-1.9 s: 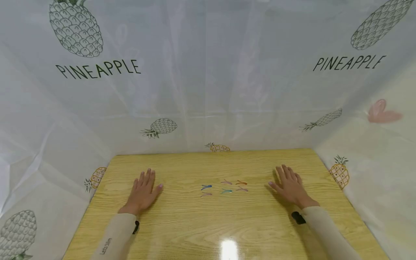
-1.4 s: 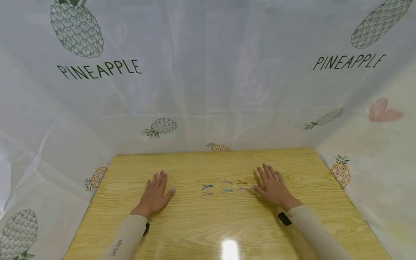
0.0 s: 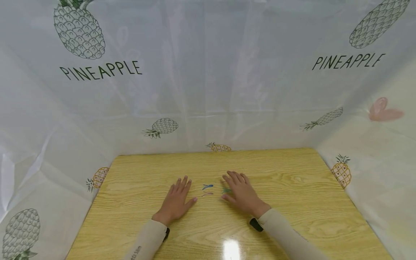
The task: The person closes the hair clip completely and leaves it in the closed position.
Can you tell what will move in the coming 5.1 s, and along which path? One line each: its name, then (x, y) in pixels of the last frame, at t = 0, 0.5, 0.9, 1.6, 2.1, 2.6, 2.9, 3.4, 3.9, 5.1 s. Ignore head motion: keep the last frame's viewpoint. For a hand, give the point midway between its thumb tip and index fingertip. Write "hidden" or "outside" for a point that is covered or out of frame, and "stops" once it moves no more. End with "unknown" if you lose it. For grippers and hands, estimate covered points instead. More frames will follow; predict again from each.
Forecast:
left hand: (193, 192) (196, 194) (197, 197) (201, 199) (204, 200) (204, 202) (204, 199) (205, 199) (205, 201) (206, 205)
right hand: (224, 188) (217, 192) (214, 195) (211, 196) (212, 197) (213, 198) (212, 198) (212, 200) (212, 201) (212, 203)

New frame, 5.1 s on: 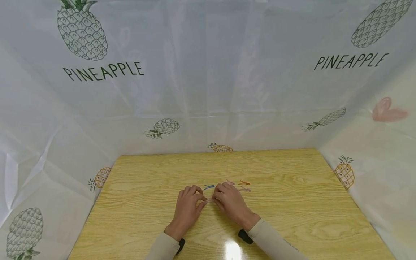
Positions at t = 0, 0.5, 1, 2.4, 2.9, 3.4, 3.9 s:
pink snap hair clip: (209, 201) (209, 203) (209, 205) (208, 206) (207, 206) (205, 204) (202, 205)
left hand: (207, 206) (206, 210) (207, 212) (207, 212) (207, 211) (204, 209) (200, 210)
right hand: (214, 204) (213, 207) (214, 208) (212, 209) (210, 208) (209, 207) (205, 209)

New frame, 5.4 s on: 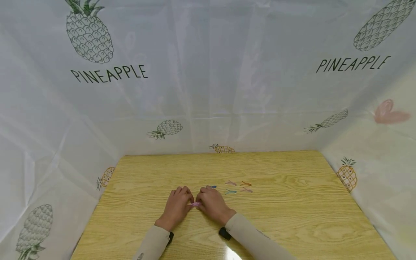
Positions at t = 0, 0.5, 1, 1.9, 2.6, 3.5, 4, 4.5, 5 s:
turquoise snap hair clip: (231, 191) (231, 191) (231, 191) (231, 191) (231, 191) (231, 194) (229, 192) (225, 194) (221, 197)
left hand: (194, 209) (195, 209) (206, 206) (221, 201) (228, 200) (228, 200) (226, 196) (222, 197) (217, 202)
right hand: (197, 208) (199, 208) (211, 201) (234, 195) (238, 195) (236, 197) (235, 197) (231, 200) (226, 201)

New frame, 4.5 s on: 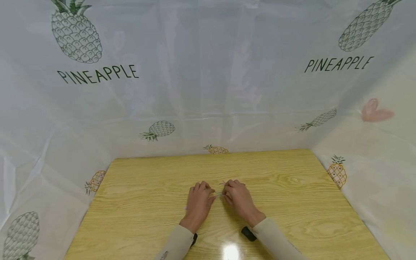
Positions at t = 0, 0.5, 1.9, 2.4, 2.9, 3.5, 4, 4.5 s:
turquoise snap hair clip: (219, 195) (215, 198) (211, 205) (210, 209) (210, 210) (210, 212) (210, 210) (208, 208)
left hand: (216, 198) (211, 203) (207, 211) (207, 214) (207, 216) (207, 218) (205, 216) (204, 215)
right hand: (225, 200) (220, 202) (214, 208) (213, 212) (213, 214) (214, 216) (213, 215) (212, 213)

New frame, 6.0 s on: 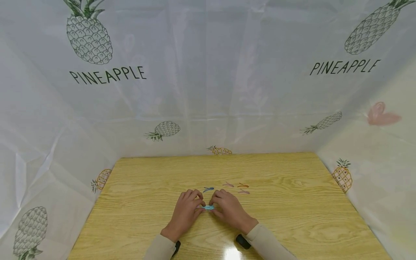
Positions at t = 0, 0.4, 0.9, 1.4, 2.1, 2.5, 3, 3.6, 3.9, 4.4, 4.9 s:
left hand: (205, 213) (205, 212) (205, 213) (205, 213) (204, 214) (204, 214) (205, 214) (215, 209) (220, 205) (230, 203) (236, 201)
right hand: (212, 212) (210, 212) (209, 212) (208, 212) (208, 212) (208, 212) (209, 210) (224, 202) (233, 197) (243, 195) (247, 194)

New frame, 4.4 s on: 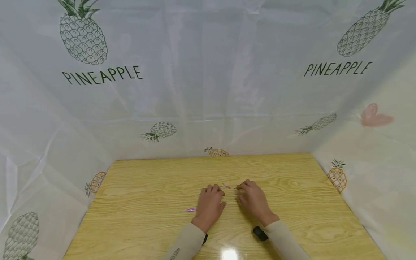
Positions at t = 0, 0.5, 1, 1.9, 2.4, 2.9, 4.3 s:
light pink snap hair clip: (240, 192) (240, 192) (240, 192) (240, 193) (235, 195) (226, 200) (213, 203)
left hand: (226, 204) (233, 202) (236, 201) (238, 201) (232, 201) (223, 202) (210, 208)
right hand: (239, 196) (244, 195) (245, 196) (246, 199) (242, 200) (233, 205) (218, 207)

